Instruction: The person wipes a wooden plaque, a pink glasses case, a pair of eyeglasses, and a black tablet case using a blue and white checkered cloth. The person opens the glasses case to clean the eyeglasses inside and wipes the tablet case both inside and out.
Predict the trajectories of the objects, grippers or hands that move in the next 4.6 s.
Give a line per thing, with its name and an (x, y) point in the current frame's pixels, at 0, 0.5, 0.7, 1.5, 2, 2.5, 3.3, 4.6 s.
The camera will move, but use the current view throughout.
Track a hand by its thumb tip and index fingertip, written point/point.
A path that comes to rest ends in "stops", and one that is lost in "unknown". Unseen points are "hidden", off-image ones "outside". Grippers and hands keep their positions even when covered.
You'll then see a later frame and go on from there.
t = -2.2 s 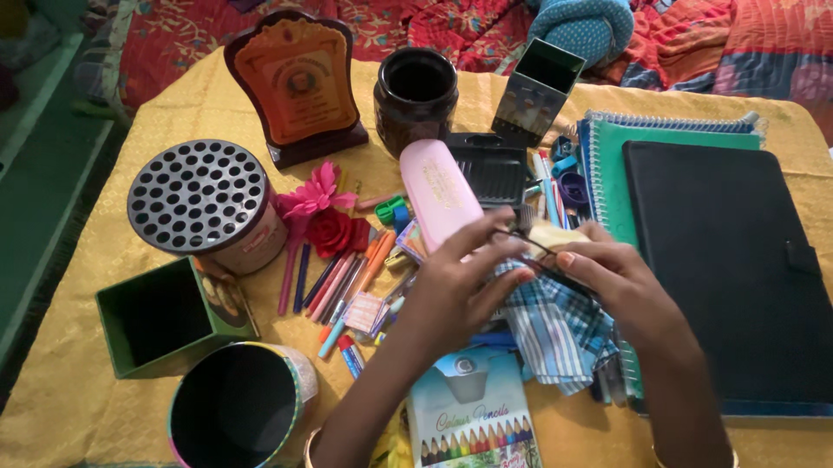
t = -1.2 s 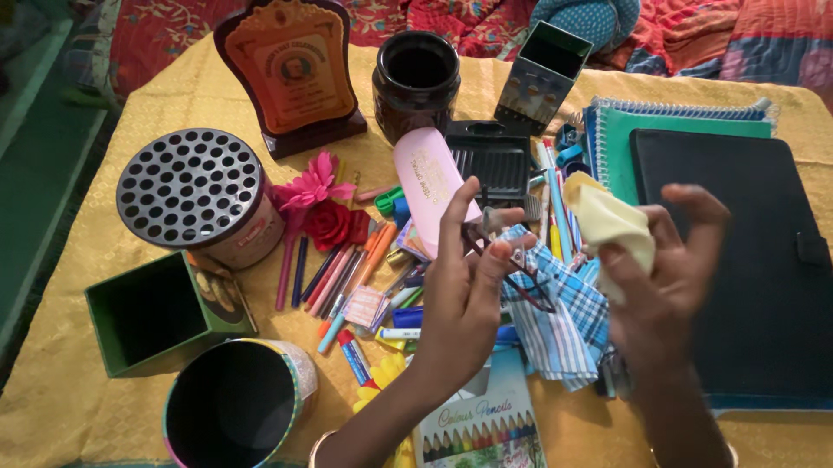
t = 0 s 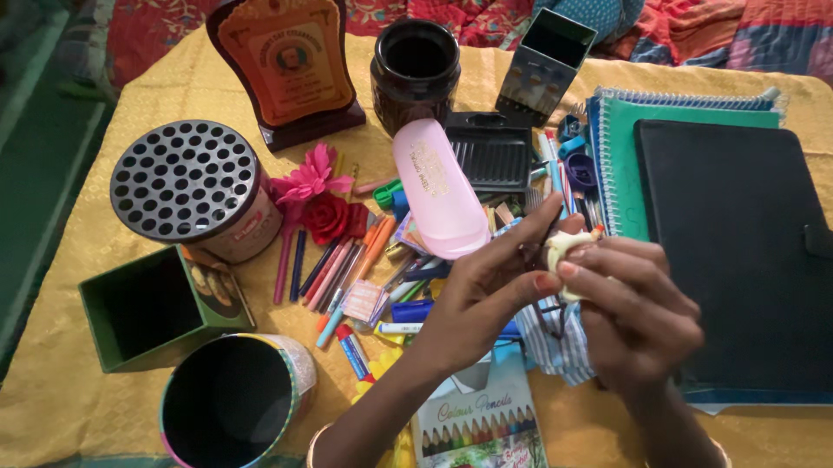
thin-framed eyeglasses: (547, 279) (550, 283) (553, 282) (535, 278) (482, 251) (465, 249) (462, 246) (543, 214)
pale yellow lens cloth: (568, 254) (569, 248) (572, 242) (559, 245) (548, 268) (527, 260) (554, 288) (651, 233)
left hand: (551, 280)/(554, 198) (552, 278)/(563, 204) (559, 278)/(567, 205) (536, 254)/(534, 188) (432, 204)/(445, 152) (413, 204)/(425, 153) (409, 210)/(407, 152) (477, 235)/(474, 181)
right hand: (596, 294)/(576, 270) (595, 280)/(577, 252) (596, 277)/(589, 246) (580, 262)/(567, 237) (574, 281)/(555, 266) (546, 279)/(533, 254) (544, 289)/(554, 272) (610, 235)/(603, 225)

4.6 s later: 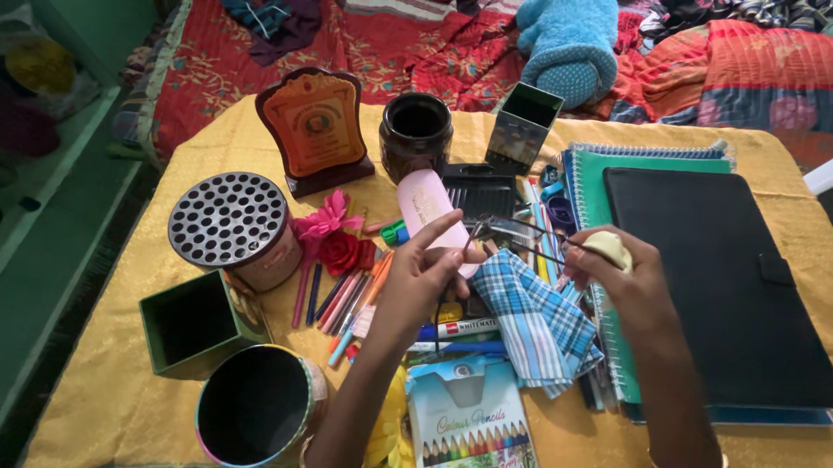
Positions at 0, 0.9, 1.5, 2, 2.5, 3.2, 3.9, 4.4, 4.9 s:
thin-framed eyeglasses: (518, 238) (507, 272) (538, 258) (541, 224) (541, 227) (541, 222) (565, 245) (564, 244) (543, 252)
pale yellow lens cloth: (607, 251) (561, 287) (693, 294) (675, 278) (575, 239) (586, 242) (538, 272) (542, 269) (533, 273)
left hand: (463, 256)/(460, 214) (483, 261)/(489, 242) (461, 258)/(476, 237) (453, 246)/(462, 223) (483, 262)/(481, 223) (466, 267)/(475, 236) (497, 279)/(510, 253) (494, 269)/(510, 247) (466, 253)/(475, 241)
right hand: (574, 254)/(568, 246) (526, 299)/(531, 272) (626, 265)/(627, 264) (663, 267)/(717, 265) (565, 257)/(570, 226) (586, 249)/(586, 226) (521, 288)/(526, 266) (524, 284)/(528, 255) (532, 282)/(523, 265)

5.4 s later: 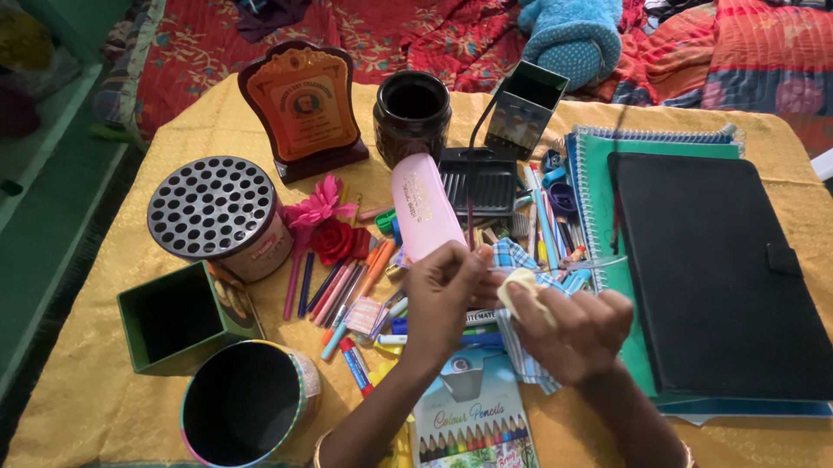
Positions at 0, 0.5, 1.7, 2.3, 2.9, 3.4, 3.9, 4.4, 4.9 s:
thin-framed eyeglasses: (549, 264) (549, 264) (544, 264) (522, 271) (492, 236) (460, 235) (456, 223) (447, 229) (445, 230)
pale yellow lens cloth: (521, 291) (518, 287) (585, 274) (609, 275) (582, 289) (572, 262) (527, 273) (534, 248) (525, 266)
left hand: (482, 251)/(488, 272) (479, 249)/(491, 275) (461, 249)/(483, 273) (439, 238)/(457, 265) (534, 296)/(539, 264) (492, 257)/(513, 253) (472, 250)/(488, 252) (451, 245)/(470, 245) (451, 243)/(471, 250)
right hand: (508, 301)/(513, 291) (508, 296)/(498, 283) (580, 288)/(590, 274) (594, 267)/(619, 244) (561, 298)/(562, 277) (572, 278)/(589, 262) (529, 307)/(551, 266) (540, 267)/(547, 245) (522, 283)/(535, 265)

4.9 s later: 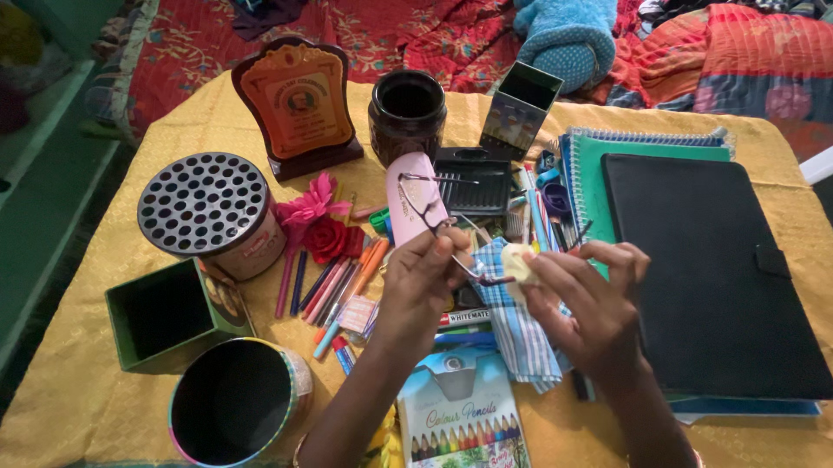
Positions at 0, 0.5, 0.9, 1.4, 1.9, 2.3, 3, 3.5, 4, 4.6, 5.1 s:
thin-framed eyeglasses: (440, 229) (426, 227) (462, 239) (543, 332) (537, 349) (528, 354) (486, 301) (500, 313) (523, 276) (533, 288) (545, 285)
pale yellow lens cloth: (519, 265) (567, 230) (648, 216) (593, 275) (581, 263) (566, 277) (646, 248) (597, 310) (632, 290) (634, 286) (644, 272)
left hand: (445, 242)/(465, 249) (411, 240)/(435, 253) (466, 286)/(484, 286) (529, 367)/(536, 360) (510, 388)/(521, 382) (511, 388)/(519, 382) (484, 344)/(496, 337) (504, 326)/(527, 310) (480, 284)/(457, 207) (484, 298)/(457, 217) (494, 303)/(483, 261)
right hand: (516, 282)/(529, 265) (568, 251)/(575, 235) (660, 235)/(685, 220) (591, 287)/(624, 273) (572, 279)/(601, 258) (574, 305)/(590, 270) (658, 234)/(651, 221) (578, 291)/(560, 287) (619, 256)/(602, 264) (634, 260)/(609, 260) (647, 254)/(646, 213)

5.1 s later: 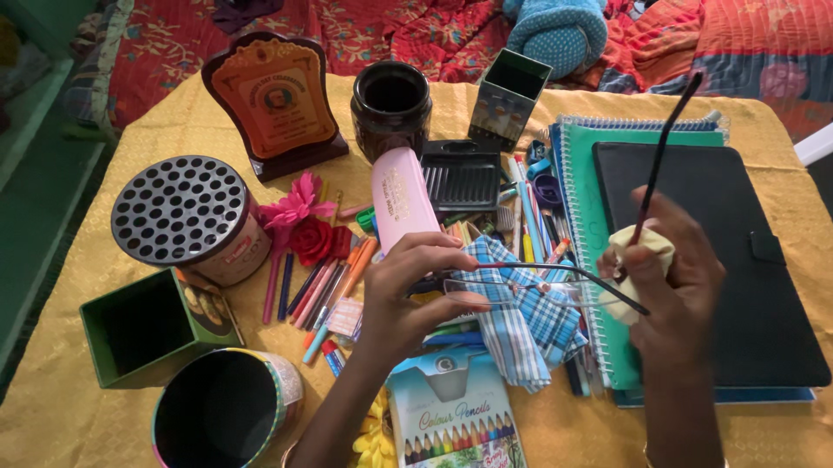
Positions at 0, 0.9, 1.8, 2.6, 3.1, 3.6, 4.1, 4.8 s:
thin-framed eyeglasses: (534, 286) (512, 267) (539, 204) (539, 227) (548, 230) (509, 227) (529, 217) (522, 237)
pale yellow lens cloth: (635, 270) (595, 287) (615, 259) (567, 262) (575, 255) (555, 258) (579, 248) (559, 242)
pink glasses case: (405, 205) (405, 205) (460, 217) (500, 231) (511, 243) (499, 233) (513, 218) (500, 230)
black ribbed plastic tray: (461, 177) (461, 177) (461, 177) (461, 177) (478, 158) (453, 169) stops
left hand: (481, 306)/(468, 262) (478, 282)/(461, 218) (464, 259)/(450, 214) (519, 309)/(506, 246) (514, 300)/(499, 247) (458, 268)/(445, 226) (459, 285)/(451, 226) (461, 296)/(450, 235)
right hand: (638, 252)/(638, 208) (559, 307)/(547, 258) (575, 254)/(587, 217) (538, 253)/(556, 210) (545, 251)/(558, 219) (531, 253)/(543, 206) (553, 244)/(572, 182) (549, 252)/(545, 214)

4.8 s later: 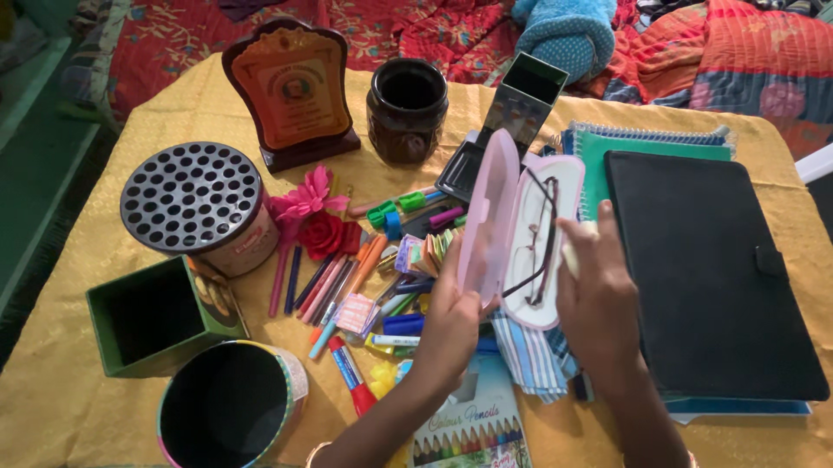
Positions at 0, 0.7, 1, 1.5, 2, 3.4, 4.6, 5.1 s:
thin-framed eyeglasses: (538, 241) (527, 247) (529, 251) (536, 252) (533, 244) (528, 257) hidden hidden
pale yellow lens cloth: (575, 247) (574, 229) (556, 232) (561, 228) (554, 230) (540, 246) hidden hidden
pink glasses case: (518, 231) (518, 241) (518, 245) (525, 246) (520, 240) (521, 248) (539, 244) (540, 242)
left hand: (473, 295)/(464, 235) (487, 309)/(465, 234) (489, 314)/(468, 241) (493, 316)/(475, 243) (490, 306)/(471, 240) (493, 310)/(476, 244) (548, 357)/(534, 260) (547, 353)/(535, 262)
right hand: (564, 256)/(564, 219) (564, 235)/(611, 207) (559, 240)/(567, 227) (551, 242)/(562, 214) (516, 288)/(567, 197) (550, 246)/(561, 217) (559, 244)/(547, 219) (563, 245)/(552, 219)

